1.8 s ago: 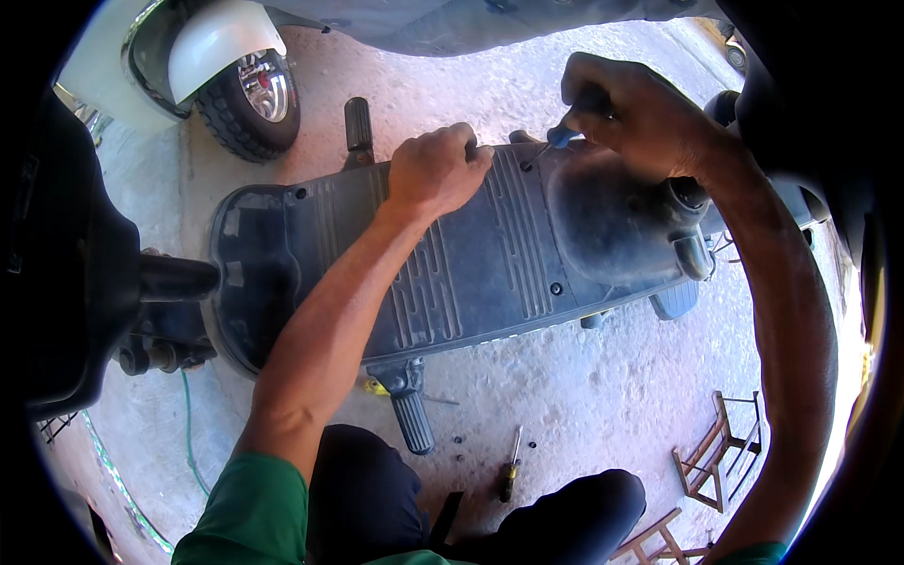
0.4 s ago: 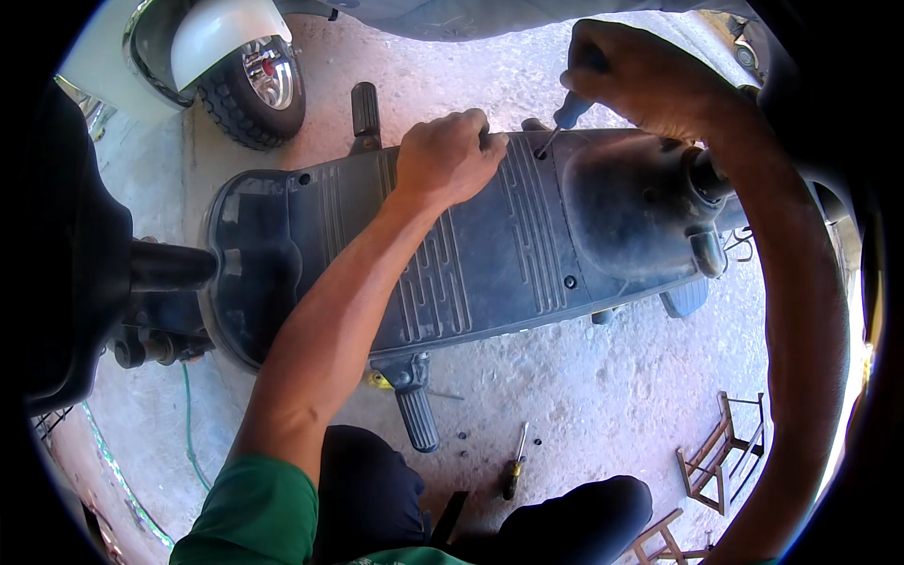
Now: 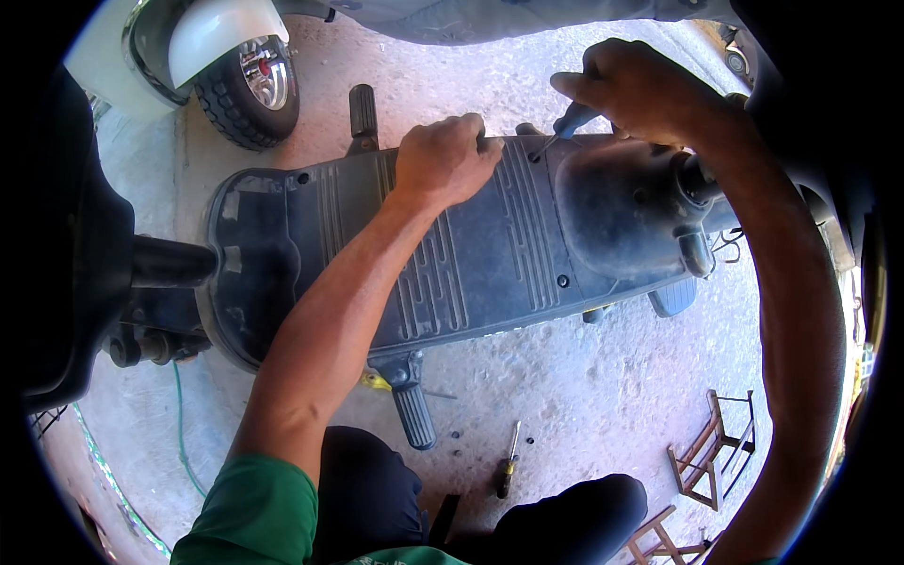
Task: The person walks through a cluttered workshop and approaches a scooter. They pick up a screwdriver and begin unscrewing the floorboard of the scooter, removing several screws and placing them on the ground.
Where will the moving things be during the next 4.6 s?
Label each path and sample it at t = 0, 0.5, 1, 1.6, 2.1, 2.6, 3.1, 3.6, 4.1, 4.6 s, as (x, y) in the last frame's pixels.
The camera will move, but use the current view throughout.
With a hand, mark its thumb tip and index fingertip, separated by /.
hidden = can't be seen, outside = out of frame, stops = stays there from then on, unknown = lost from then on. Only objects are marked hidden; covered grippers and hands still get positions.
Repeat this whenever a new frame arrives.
blue-handled screwdriver: (571, 120) (569, 126) (562, 120) (572, 117) (557, 110) (530, 97) (562, 112) (546, 95) (536, 99) (528, 99)
left hand: (491, 141)/(467, 143) (490, 142)/(466, 144) (490, 142)/(469, 142) (492, 142)/(470, 144) (492, 142)/(470, 144) (522, 103)/(497, 48) (552, 116)/(565, 89) (546, 91)/(551, 53) (531, 98)/(538, 64) (522, 88)/(520, 54)
right hand: (569, 89)/(595, 91) (590, 123)/(582, 95) (565, 95)/(564, 62) (584, 107)/(577, 86) (572, 100)/(555, 77) (522, 127)/(531, 84) (539, 241)/(540, 224) (539, 244)/(535, 233) stops

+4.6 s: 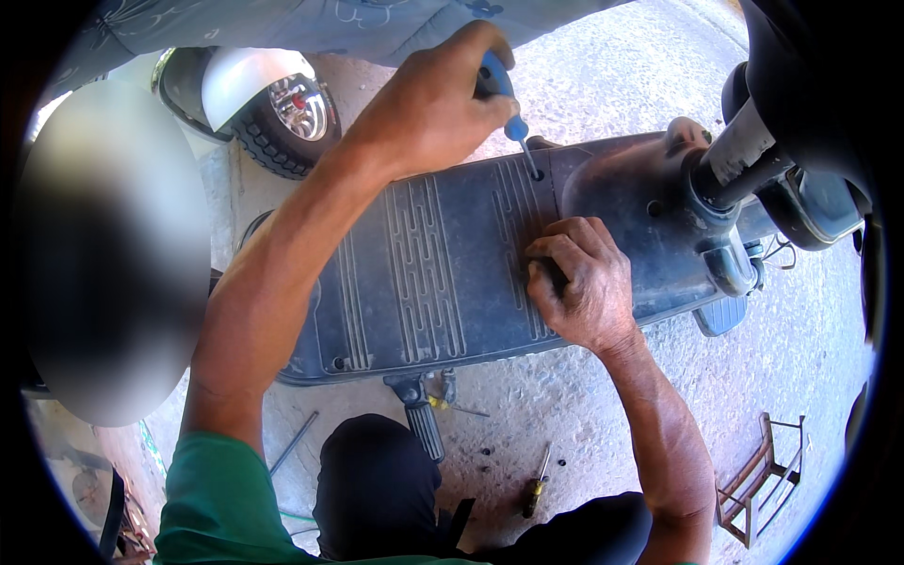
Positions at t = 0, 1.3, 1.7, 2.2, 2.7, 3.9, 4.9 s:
blue-handled screwdriver: (510, 116) (553, 125) (522, 122) (528, 120) (510, 113) (525, 119) (531, 114)
left hand: (500, 107)/(494, 70) (556, 138)/(552, 107) (505, 137)/(509, 118) (508, 123)/(508, 100) (527, 109)/(508, 82) (551, 104)/(517, 70) (559, 92)/(524, 53)

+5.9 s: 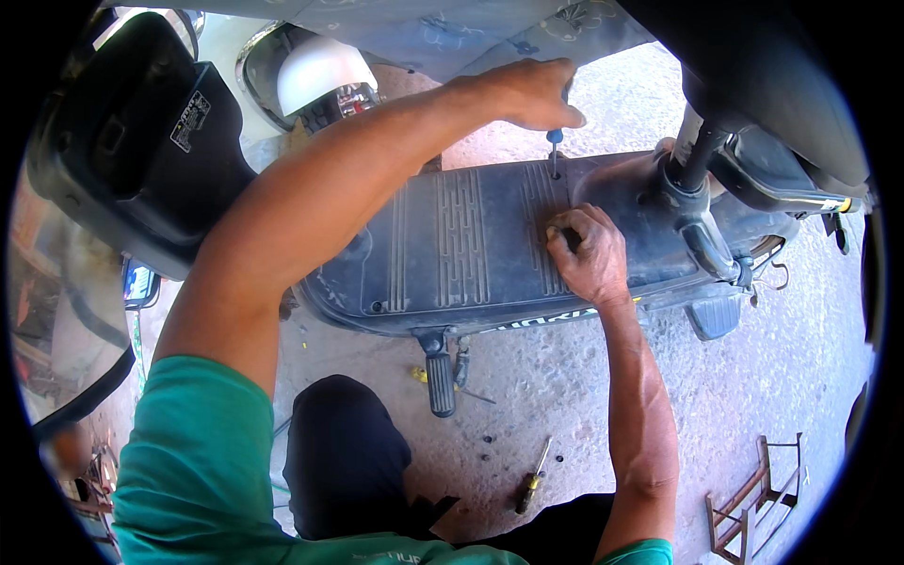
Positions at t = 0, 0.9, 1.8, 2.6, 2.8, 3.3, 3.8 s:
blue-handled screwdriver: (555, 131) (561, 129) (511, 107) (526, 108) (509, 102) (493, 92) (559, 226)
left hand: (577, 115)/(559, 90) (582, 121)/(565, 86) (526, 78)/(508, 44) (544, 78)/(528, 49) (521, 77)/(508, 41) (499, 65)/(500, 38) (562, 217)/(579, 149)
right hand: (559, 234)/(559, 228) (561, 236)/(562, 228) (542, 227)/(543, 214) (543, 228)/(543, 213) (541, 229)/(544, 217) (714, 523)/(727, 512) unknown

